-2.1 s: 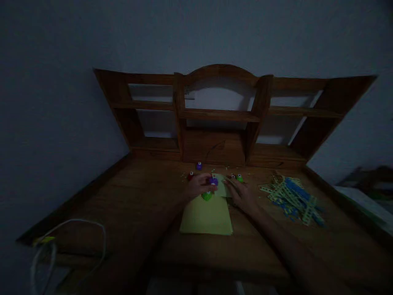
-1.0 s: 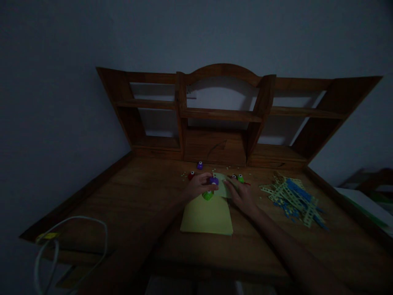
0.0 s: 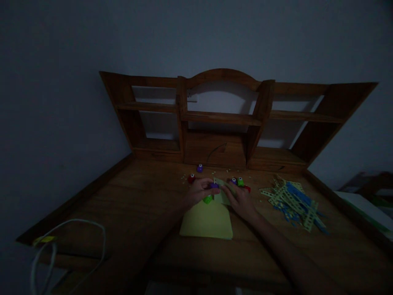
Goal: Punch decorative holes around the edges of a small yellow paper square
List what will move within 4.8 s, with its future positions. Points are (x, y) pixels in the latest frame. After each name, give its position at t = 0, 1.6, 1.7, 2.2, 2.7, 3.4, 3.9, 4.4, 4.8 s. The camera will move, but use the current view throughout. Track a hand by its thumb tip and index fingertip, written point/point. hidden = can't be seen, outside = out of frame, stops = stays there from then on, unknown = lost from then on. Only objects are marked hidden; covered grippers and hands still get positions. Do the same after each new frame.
small yellow paper square: (222, 192) (225, 187) stops
purple craft punch: (214, 186) (194, 174) (198, 172) (200, 189) (199, 191) (199, 191) (199, 191) (199, 191) hidden
purple craft punch: hidden (196, 184) (196, 184) (196, 184) (196, 184) (195, 178) (202, 174) (207, 177) (210, 180)
left hand: (220, 192)/(217, 185) (195, 166)/(198, 178) (198, 169)/(199, 178) (205, 190)/(205, 189) (195, 176)/(196, 173) (199, 180)/(198, 175) (209, 177)/(209, 169) unknown
right hand: (225, 190)/(222, 187) (231, 184)/(229, 185) (231, 184)/(229, 184) (233, 184)/(230, 183) (233, 183)/(231, 185) (233, 183)/(231, 185) (229, 183)/(226, 188) (229, 184)/(228, 185) (228, 184)/(228, 185)

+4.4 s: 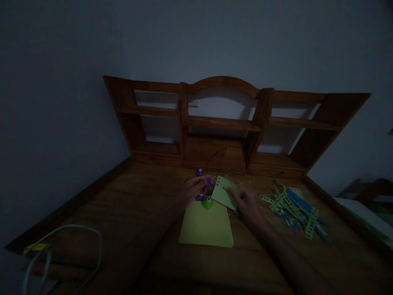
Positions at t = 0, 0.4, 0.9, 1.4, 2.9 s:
purple craft punch: (207, 182) (211, 185) (213, 190) stops

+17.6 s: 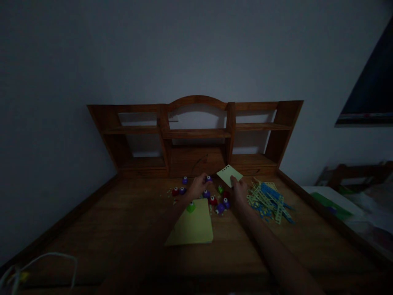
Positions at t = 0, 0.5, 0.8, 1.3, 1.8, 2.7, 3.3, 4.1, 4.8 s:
small yellow paper square: (229, 175) (223, 177) (211, 182) (207, 187) (207, 187) (205, 189) (205, 189) (204, 192) (202, 193)
purple craft punch: (208, 180) (190, 176) (183, 180) (191, 186) (189, 187) (191, 189) (191, 189) (193, 192) (192, 193)
left hand: (211, 182)/(210, 178) (195, 179)/(195, 172) (186, 181)/(187, 174) (194, 190)/(195, 181) (194, 194)/(192, 184) (194, 197)/(195, 187) (195, 197)/(195, 186) (197, 200)/(196, 191) (196, 198)/(194, 193)
right hand: (233, 177)/(231, 177) (229, 177)/(227, 177) (217, 182)/(216, 180) (211, 188)/(213, 189) (212, 188)/(213, 191) (211, 190)/(209, 188) (211, 191)/(209, 189) (208, 192)/(207, 191) (207, 193)/(205, 192)

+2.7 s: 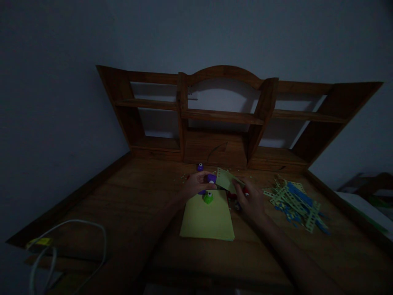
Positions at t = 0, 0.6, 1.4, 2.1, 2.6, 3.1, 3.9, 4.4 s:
purple craft punch: (211, 179) (211, 179) (213, 183) (212, 183) (211, 184) (200, 169) (189, 166) (193, 177)
left hand: (215, 188)/(214, 177) (216, 189)/(215, 177) (218, 193)/(216, 182) (218, 191)/(214, 184) (219, 191)/(214, 183) (198, 165)/(202, 167) (186, 158)/(195, 165) (191, 171)/(191, 177)

